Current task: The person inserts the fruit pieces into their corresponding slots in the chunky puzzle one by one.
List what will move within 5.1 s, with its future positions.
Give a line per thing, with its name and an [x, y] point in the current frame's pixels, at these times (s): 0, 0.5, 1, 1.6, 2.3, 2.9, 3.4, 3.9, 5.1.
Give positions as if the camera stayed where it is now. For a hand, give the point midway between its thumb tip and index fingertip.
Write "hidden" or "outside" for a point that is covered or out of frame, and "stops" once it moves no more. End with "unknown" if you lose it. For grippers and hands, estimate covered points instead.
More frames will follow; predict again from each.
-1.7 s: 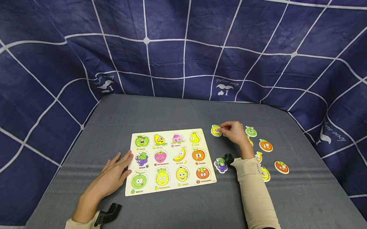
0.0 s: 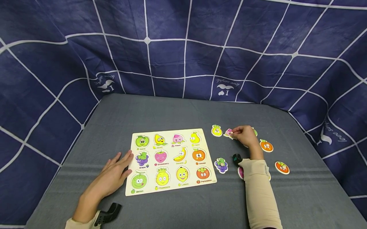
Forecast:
pink peach puzzle piece: [230, 133] [230, 133] [229, 131] [224, 131] [217, 130] [211, 131] [206, 131] [200, 130] [182, 135]
right hand: [231, 135] [232, 134] [231, 133] [226, 132] [219, 132] [213, 133] [208, 133] [201, 131] [182, 136]

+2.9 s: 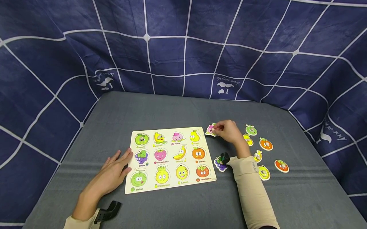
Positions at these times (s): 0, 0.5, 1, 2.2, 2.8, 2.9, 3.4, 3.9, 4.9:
pink peach puzzle piece: [211, 130] [206, 130] [200, 128] [182, 133] [177, 135] stops
right hand: [212, 132] [208, 131] [201, 130] [182, 135] [176, 137] [176, 137] [176, 138] [176, 138] [188, 134]

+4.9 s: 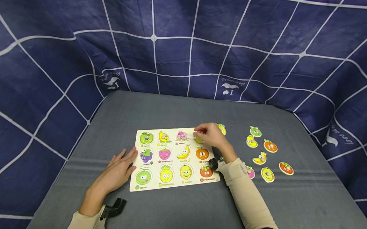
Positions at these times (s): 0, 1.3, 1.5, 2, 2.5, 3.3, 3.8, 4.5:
right hand: [193, 134] [218, 132] [223, 131] [237, 132] [249, 135] [253, 142] stops

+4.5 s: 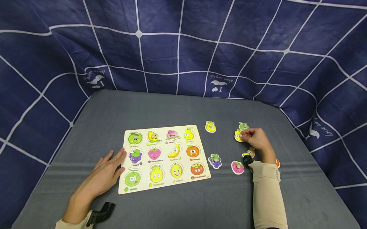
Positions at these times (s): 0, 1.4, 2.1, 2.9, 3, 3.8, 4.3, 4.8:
yellow pear puzzle piece: [239, 135] [226, 133] [216, 131] [204, 131] [203, 131] [190, 133] stops
right hand: [241, 138] [228, 135] [217, 133] [205, 133] [204, 133] [191, 135] stops

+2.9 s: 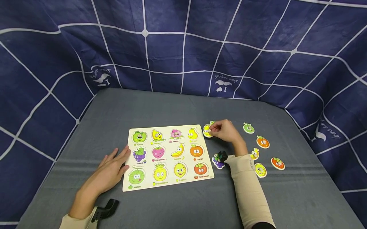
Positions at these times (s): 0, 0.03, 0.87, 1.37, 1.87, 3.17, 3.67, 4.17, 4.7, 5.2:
yellow pear puzzle piece: [208, 131] [208, 131] [194, 133] stops
right hand: [209, 133] [208, 133] [195, 135] [192, 135] [193, 135] [193, 134] [197, 132] [207, 139] [216, 154] [218, 160]

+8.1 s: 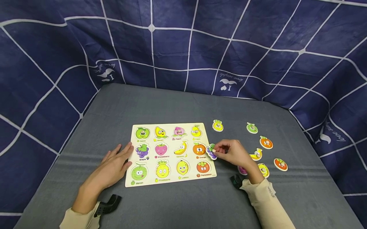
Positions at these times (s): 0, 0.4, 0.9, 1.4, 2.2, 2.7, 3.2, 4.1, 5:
purple grape puzzle piece: [212, 151] [204, 149] [199, 148] [192, 148] [184, 149] [180, 147] [176, 147] [167, 147] [158, 147]
right hand: [213, 154] [206, 152] [199, 151] [193, 150] [183, 151] [179, 149] [175, 149] [166, 149] [156, 149]

